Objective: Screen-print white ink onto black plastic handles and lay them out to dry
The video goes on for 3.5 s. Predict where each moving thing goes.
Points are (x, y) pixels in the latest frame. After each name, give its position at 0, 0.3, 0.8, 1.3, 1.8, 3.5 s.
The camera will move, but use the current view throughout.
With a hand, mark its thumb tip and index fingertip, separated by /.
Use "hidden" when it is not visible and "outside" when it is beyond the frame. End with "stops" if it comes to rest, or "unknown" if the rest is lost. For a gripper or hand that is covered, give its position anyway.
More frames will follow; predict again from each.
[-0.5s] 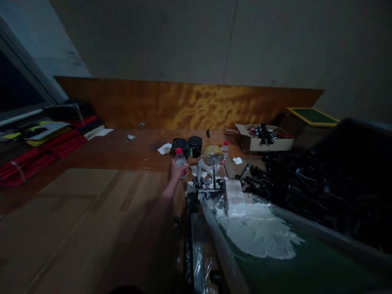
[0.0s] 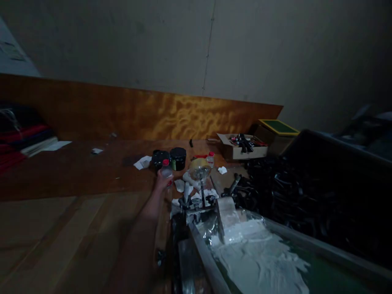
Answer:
aluminium printing screen with green mesh and yellow edge: (288, 265) (288, 265) (288, 265) (288, 265) (288, 265) outside
left hand: (172, 176)/(163, 169) (167, 202)/(160, 196) outside outside outside outside

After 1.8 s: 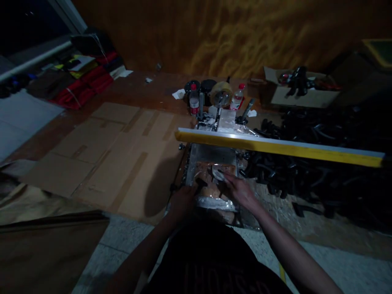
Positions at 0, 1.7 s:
aluminium printing screen with green mesh and yellow edge: (251, 142) (237, 185)
left hand: (194, 196)/(197, 187) (193, 200)/(200, 202)
right hand: (225, 182)/(218, 178) (227, 143)/(226, 127)

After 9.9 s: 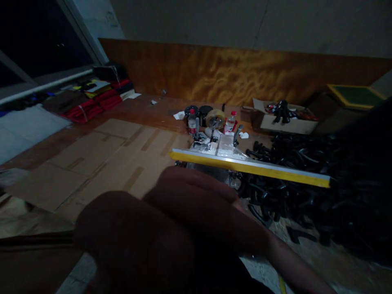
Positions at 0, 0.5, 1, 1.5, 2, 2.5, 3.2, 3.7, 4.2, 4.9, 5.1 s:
aluminium printing screen with green mesh and yellow edge: (236, 164) (236, 164) (236, 164) (225, 189) (223, 190) (222, 190) (222, 191) (220, 190) (222, 190) (224, 180) (219, 193)
small ink-covered squeegee: (226, 145) (226, 145) (226, 145) (223, 157) (227, 164) (228, 166) (233, 167) (221, 164) (212, 169) (226, 147) (219, 167)

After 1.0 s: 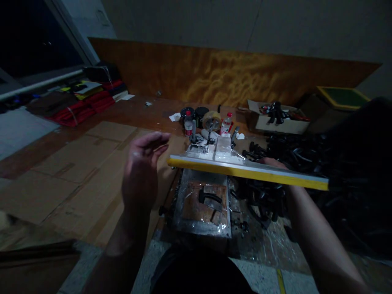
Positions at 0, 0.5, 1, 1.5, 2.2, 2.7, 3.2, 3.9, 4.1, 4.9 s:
aluminium printing screen with green mesh and yellow edge: (233, 167) (223, 192) (222, 193) (221, 193) (220, 194) (219, 194) (220, 194) (224, 184) (217, 197) (211, 197)
small ink-covered squeegee: (223, 148) (221, 160) (226, 167) (226, 169) (231, 170) (219, 167) (210, 172) (224, 150) (217, 170) (205, 202)
left hand: (133, 152)/(160, 140) (179, 210)/(187, 216) (180, 212)/(186, 219) (179, 214)/(187, 222) (179, 215)/(187, 222) (179, 214)/(186, 223) (181, 213)/(186, 221) (149, 172)/(183, 186) (179, 204)/(182, 195) (186, 216)/(181, 210)
right hand: (256, 166)/(256, 168) (221, 165)/(221, 155) (227, 168)/(230, 165) (230, 170)/(233, 167) (236, 172)/(239, 168) (220, 168)/(222, 168) (217, 177)/(217, 174) (226, 148)/(227, 147) (220, 171)/(223, 169) (211, 208)/(208, 208)

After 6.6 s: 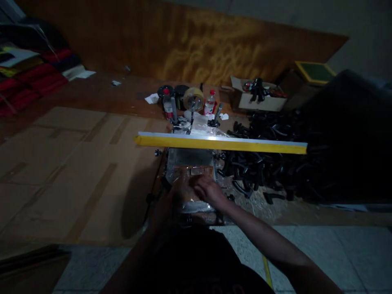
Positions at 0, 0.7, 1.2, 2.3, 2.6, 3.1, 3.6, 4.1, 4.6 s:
aluminium printing screen with green mesh and yellow edge: (211, 140) (211, 140) (202, 177) (201, 178) (211, 166) (213, 139) (213, 139) (219, 137) (210, 170)
small ink-covered squeegee: (199, 124) (199, 124) (199, 124) (193, 151) (199, 123) stops
curved black plastic handle: (196, 181) (197, 177) hidden hidden hidden (175, 190) (125, 194) (113, 199) (113, 199)
curved black plastic handle: hidden hidden hidden hidden (231, 136) (191, 181) (200, 183) stops
curved black plastic handle: hidden hidden hidden hidden hidden hidden (222, 174) (210, 172) hidden
right hand: (200, 184)/(199, 184) (207, 176)/(201, 172) (227, 160)/(230, 160) (197, 157)/(196, 144) (231, 132)/(229, 136) (190, 186)/(191, 185) (225, 175)/(221, 171) (214, 173)/(211, 167) unknown

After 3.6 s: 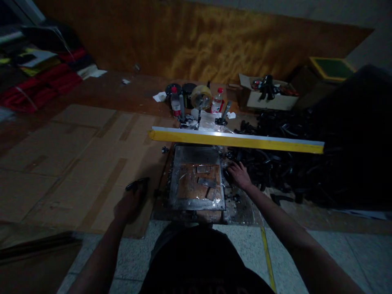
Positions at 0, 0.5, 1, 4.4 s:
aluminium printing screen with green mesh and yellow edge: (220, 137) (227, 136) (216, 169) (209, 175)
curved black plastic handle: (228, 174) (216, 171) hidden hidden
left hand: (139, 190)/(137, 192) (164, 138)/(169, 139) (169, 159)/(179, 160) (175, 175)/(178, 170)
right hand: (231, 175)/(227, 171) (221, 172)/(218, 166) unknown

